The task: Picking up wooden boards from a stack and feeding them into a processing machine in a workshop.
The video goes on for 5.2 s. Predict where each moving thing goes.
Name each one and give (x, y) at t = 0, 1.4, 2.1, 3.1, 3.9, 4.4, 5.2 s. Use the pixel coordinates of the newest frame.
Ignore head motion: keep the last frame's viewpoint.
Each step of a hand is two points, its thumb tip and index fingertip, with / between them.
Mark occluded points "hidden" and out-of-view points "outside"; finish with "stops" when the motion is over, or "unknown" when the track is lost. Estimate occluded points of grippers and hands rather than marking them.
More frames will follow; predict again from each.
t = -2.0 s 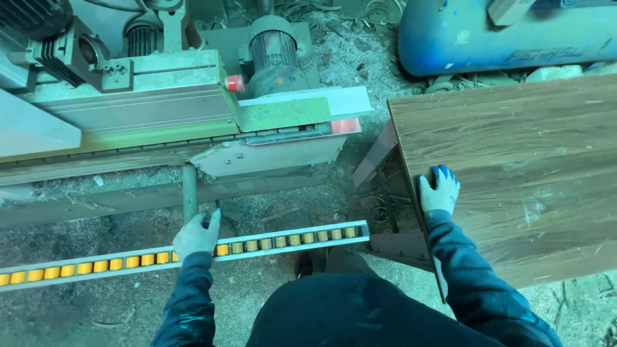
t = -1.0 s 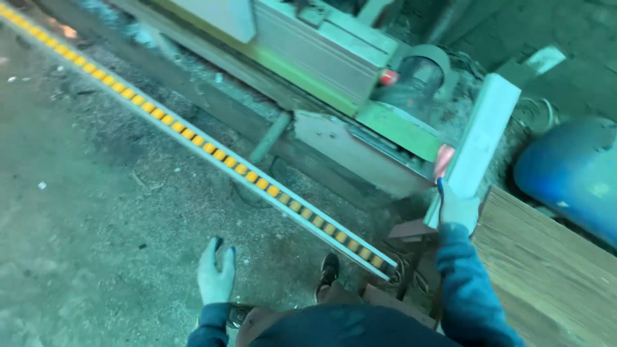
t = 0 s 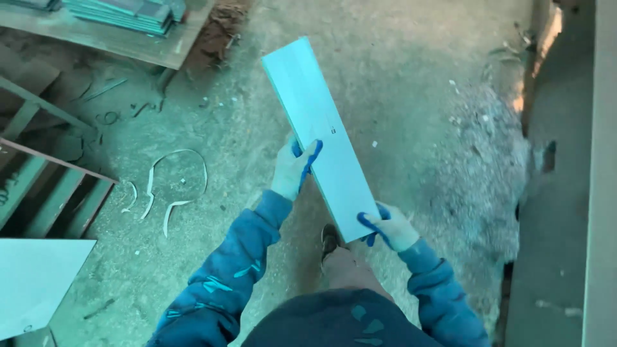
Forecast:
long white board: (321, 140) outside outside outside outside outside outside
left hand: (325, 141)/(314, 134) outside outside outside outside outside outside
right hand: (359, 216)/(361, 205) outside outside outside outside outside outside

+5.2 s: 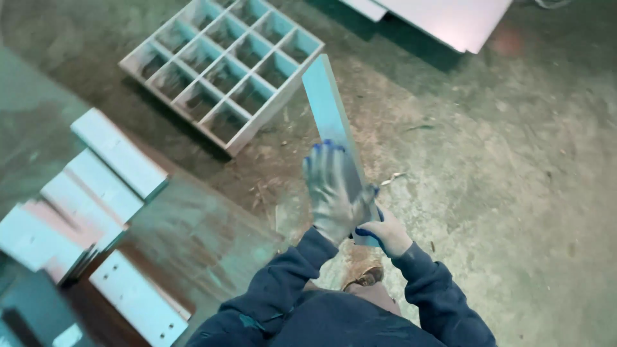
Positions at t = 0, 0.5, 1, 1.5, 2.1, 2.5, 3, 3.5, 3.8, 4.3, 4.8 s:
narrow white board: (338, 145) (551, 226) outside outside outside outside outside outside outside outside hidden
left hand: (374, 181)/(339, 147) (505, 52)/(473, 45) outside outside outside outside outside outside outside outside outside
right hand: (341, 229)/(357, 200) (592, 319)/(565, 282) outside outside outside outside outside outside outside outside outside

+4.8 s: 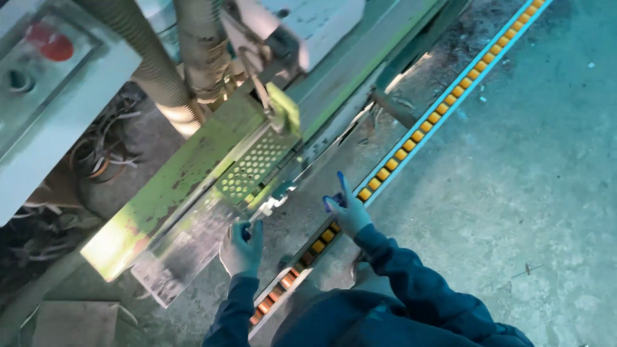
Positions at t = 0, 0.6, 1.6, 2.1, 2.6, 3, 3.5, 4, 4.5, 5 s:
left hand: (262, 224)/(250, 228) (423, 166)/(416, 134) outside outside outside outside outside outside outside outside
right hand: (323, 198)/(336, 176) (539, 145)/(534, 140) outside outside outside outside outside outside outside outside

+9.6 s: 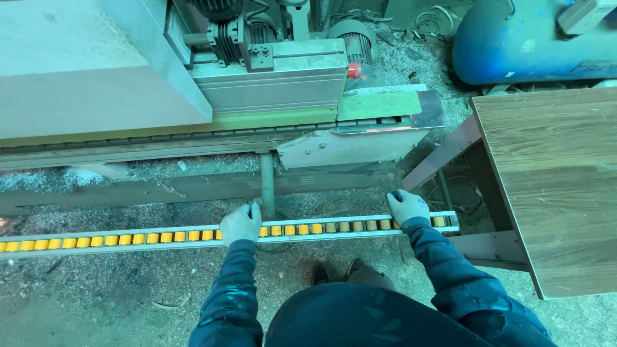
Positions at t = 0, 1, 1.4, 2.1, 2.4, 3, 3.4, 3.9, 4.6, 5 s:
narrow white board: hidden hidden (391, 93) (433, 74) (450, 90) outside outside outside outside outside
left hand: (257, 204)/(252, 218) (252, 203)/(250, 221) (252, 205)/(247, 217) (353, 219)/(339, 208) (346, 264)/(329, 252) outside outside outside outside outside
right hand: (387, 194)/(389, 202) (386, 195)/(386, 200) (389, 180)/(393, 165) (450, 107)/(471, 82) (441, 136)/(467, 127) outside outside outside outside outside

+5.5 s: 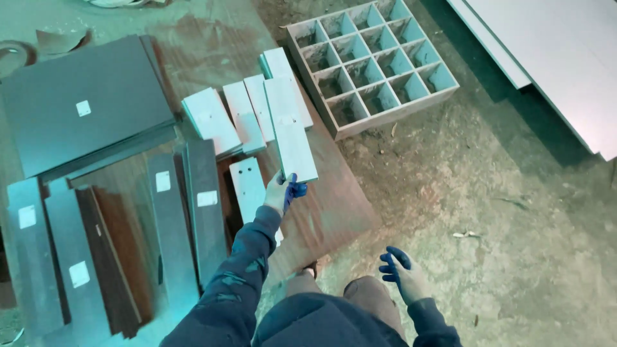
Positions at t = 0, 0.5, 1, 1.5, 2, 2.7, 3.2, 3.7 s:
narrow white board: (290, 128) (288, 83) (286, 82) (286, 82) (286, 82) hidden hidden hidden
left hand: (295, 172)/(294, 165) (289, 117)/(290, 117) (300, 128)/(301, 131) (339, 226)/(338, 223) outside outside outside outside
right hand: (392, 254)/(387, 249) (418, 162)/(412, 165) (426, 136)/(420, 140) (344, 171)/(339, 173) (221, 333)/(216, 332) outside outside outside

